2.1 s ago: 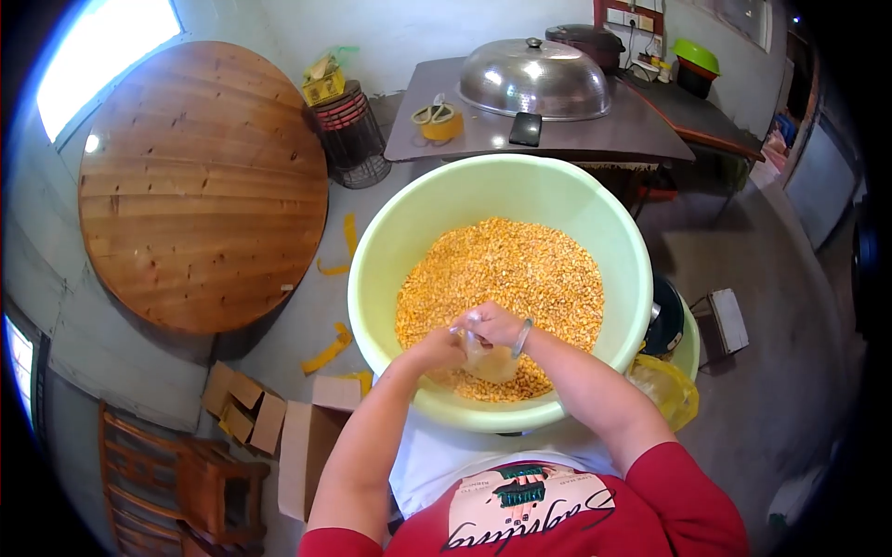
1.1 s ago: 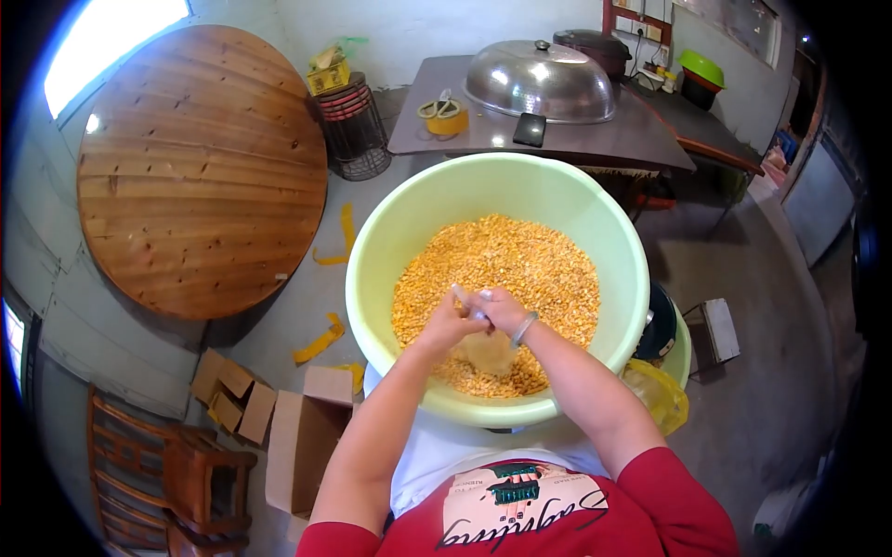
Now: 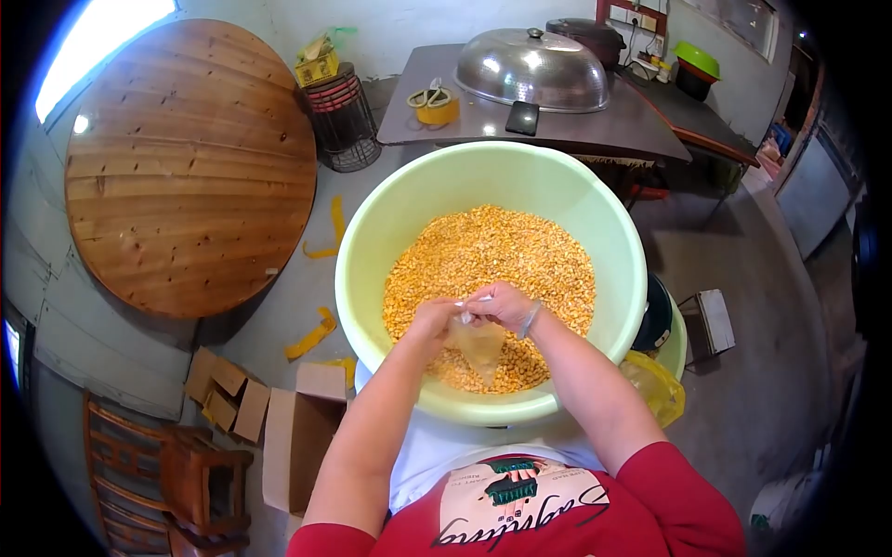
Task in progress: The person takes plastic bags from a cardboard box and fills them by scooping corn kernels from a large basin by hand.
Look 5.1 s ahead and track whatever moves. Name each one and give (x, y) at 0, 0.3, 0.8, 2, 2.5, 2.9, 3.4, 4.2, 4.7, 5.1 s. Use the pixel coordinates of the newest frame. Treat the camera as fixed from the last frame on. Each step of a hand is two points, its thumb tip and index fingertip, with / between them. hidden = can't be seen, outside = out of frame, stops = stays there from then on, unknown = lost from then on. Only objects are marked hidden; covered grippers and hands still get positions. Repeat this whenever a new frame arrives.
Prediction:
knotted clear plastic bag of corn: (478, 343) (479, 340) (483, 343) (483, 344) (485, 347) (484, 336) (480, 325) (263, 347) (327, 450) (335, 447)
left hand: (461, 303)/(465, 303) (462, 304)/(469, 303) (464, 310)/(473, 307) (467, 301)/(464, 296) (470, 322)/(468, 315) (461, 313)/(454, 316) (463, 305)/(453, 312) (235, 347)/(237, 347) (303, 438)/(303, 440) (334, 452)/(334, 454)
right hand: (467, 305)/(466, 312) (467, 307)/(467, 305) (470, 307)/(465, 305) (468, 308)/(469, 315) (469, 309)/(469, 306) (486, 325)/(488, 320) (487, 325)/(479, 310) (506, 344)/(496, 315) (505, 354)/(495, 337) (502, 363)/(496, 348)

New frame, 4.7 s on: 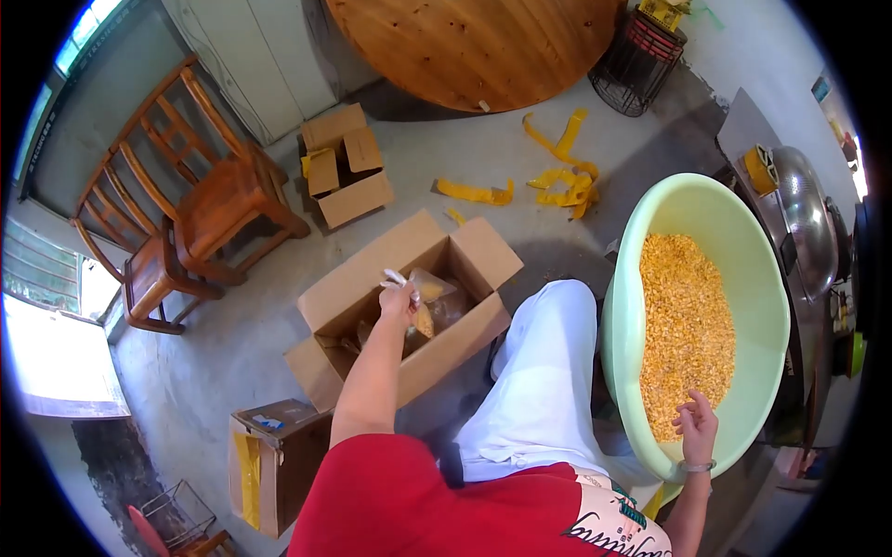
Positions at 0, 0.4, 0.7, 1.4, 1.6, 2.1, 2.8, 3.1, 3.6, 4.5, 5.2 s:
left hand: (411, 283)/(407, 284) (411, 312)/(407, 313) (420, 317)/(418, 315) (429, 330)/(434, 321) (423, 337)/(427, 329) (505, 269)/(504, 255) (674, 321)/(677, 279) (680, 378)/(699, 349) (667, 379)/(681, 351) (696, 501)/(729, 479) (693, 494)/(721, 480)
right hand: (685, 412)/(690, 393) (674, 415)/(678, 399) (667, 411)/(669, 394) (668, 405)/(668, 388) (658, 418)/(658, 404) (652, 471)/(662, 442) (658, 463)/(661, 453) (649, 467)/(653, 459) (657, 468)/(661, 461) (671, 507)/(674, 502) (622, 483)/(626, 485)

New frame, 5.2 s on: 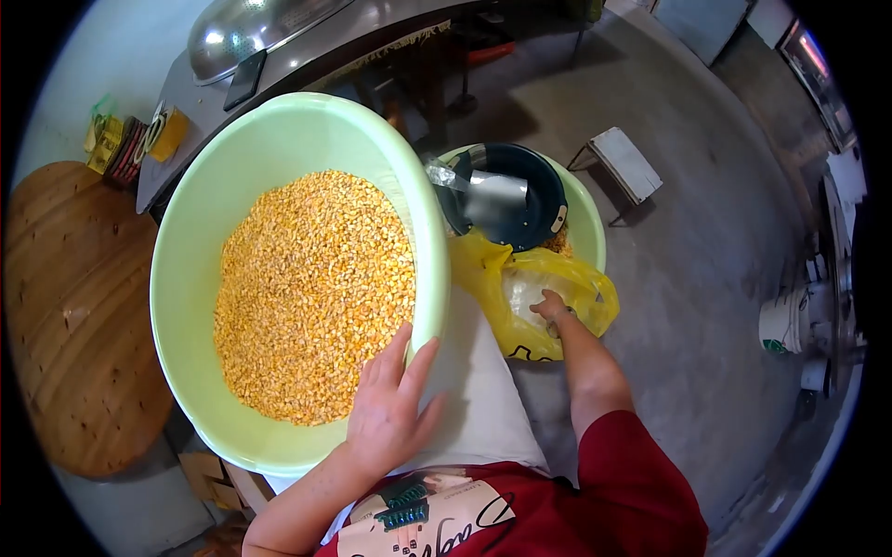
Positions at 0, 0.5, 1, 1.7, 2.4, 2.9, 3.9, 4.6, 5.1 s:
clear plastic bag: hidden hidden (589, 332) (431, 353) (266, 369) (273, 360) (284, 345) (282, 365) (289, 359)
left hand: (435, 398)/(427, 342) (434, 402)/(428, 347) (428, 408)/(422, 366) (425, 473)/(339, 431) (235, 361)/(239, 351) (251, 376)/(246, 363) (260, 345)/(265, 348) (262, 371)/(256, 366) (268, 361)/(260, 362)
right hand: (530, 309)/(542, 292) (565, 306)/(565, 308) (602, 314)/(600, 315) (474, 293)/(456, 291) (265, 369)/(256, 347) (277, 333)/(282, 327) (288, 372)/(273, 373) (279, 356)/(274, 355) (292, 333)/(276, 334)

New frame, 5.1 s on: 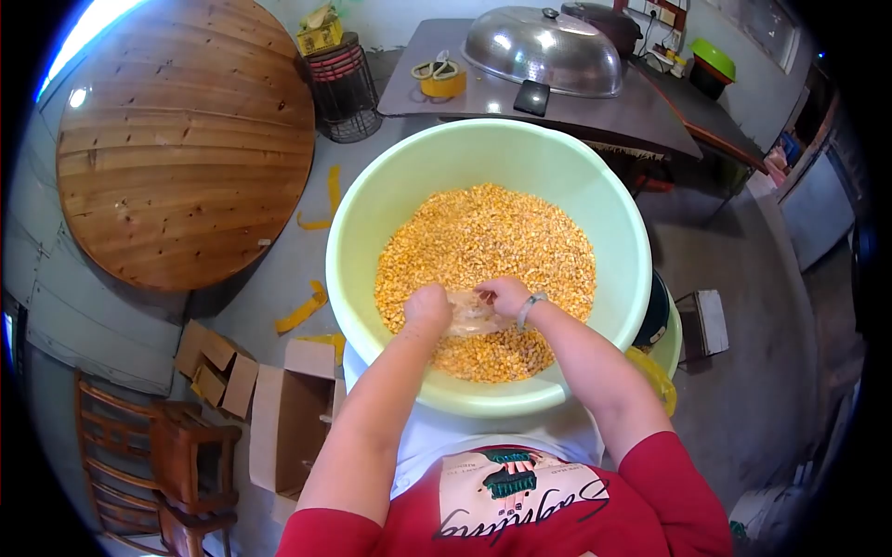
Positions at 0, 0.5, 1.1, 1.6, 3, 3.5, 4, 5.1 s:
clear plastic bag: (472, 313) (485, 309) (486, 314) (477, 315) (483, 287) (491, 286) (483, 297) (488, 295)
right hand: (493, 296)/(475, 289) (527, 290)/(520, 277) (521, 294)/(527, 297) (470, 296)/(475, 307) (449, 357)/(449, 342) (447, 322)/(452, 324) (466, 328)/(473, 331) (481, 316)/(471, 320)

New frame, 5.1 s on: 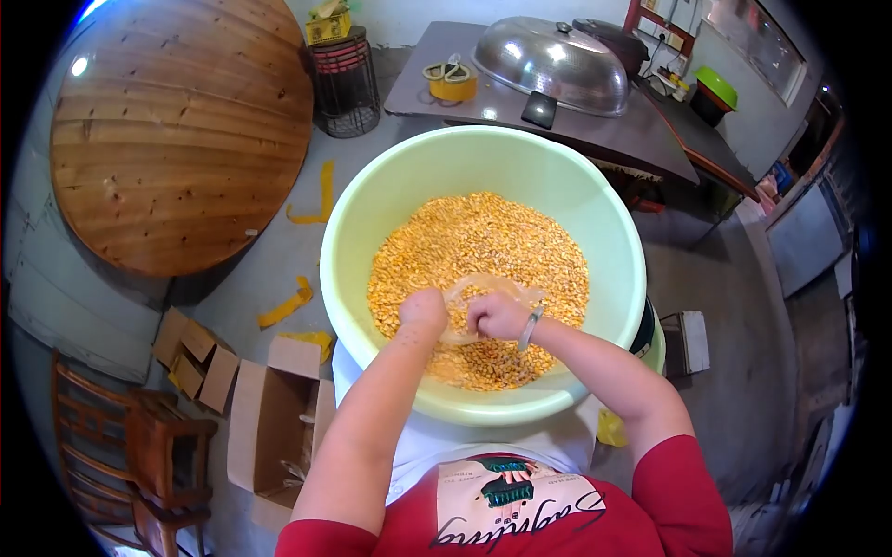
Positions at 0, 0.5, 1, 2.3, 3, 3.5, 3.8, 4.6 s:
clear plastic bag: (485, 304) (486, 304) (487, 302) (478, 301) (479, 300) (479, 298) (466, 308) (485, 297)
right hand: (478, 324)/(468, 327) (454, 373)/(458, 364) (458, 320)/(464, 323) (477, 357)/(480, 351) (462, 354)/(471, 352) (462, 349)/(473, 354) (453, 282)/(467, 300) (463, 346)/(461, 346)

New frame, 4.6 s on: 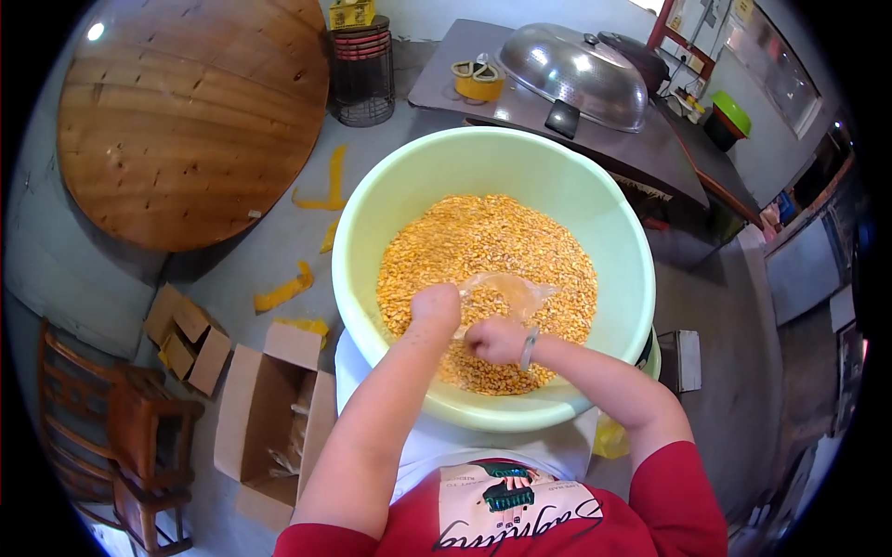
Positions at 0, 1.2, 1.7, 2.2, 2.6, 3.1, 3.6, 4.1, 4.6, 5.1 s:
clear plastic bag: (499, 301) (492, 304) (483, 309) (495, 302) (491, 304) (483, 303) stops
left hand: (448, 307)/(448, 304) (448, 303)/(446, 298) (449, 303)/(448, 297) (448, 304)/(446, 297) (445, 308)/(440, 305) (433, 312)/(427, 305) (434, 308)/(429, 303) (434, 310)/(430, 303) (440, 312)/(437, 304) (447, 305)/(440, 299)
right hand: (474, 349)/(472, 349) (471, 303)/(478, 318) (466, 289)/(466, 294) (485, 352)/(485, 347) (470, 373)/(479, 362) (472, 336)/(480, 341) (453, 329)/(465, 332) (449, 300)/(447, 302) (484, 358)/(485, 354) (468, 368)/(478, 364)

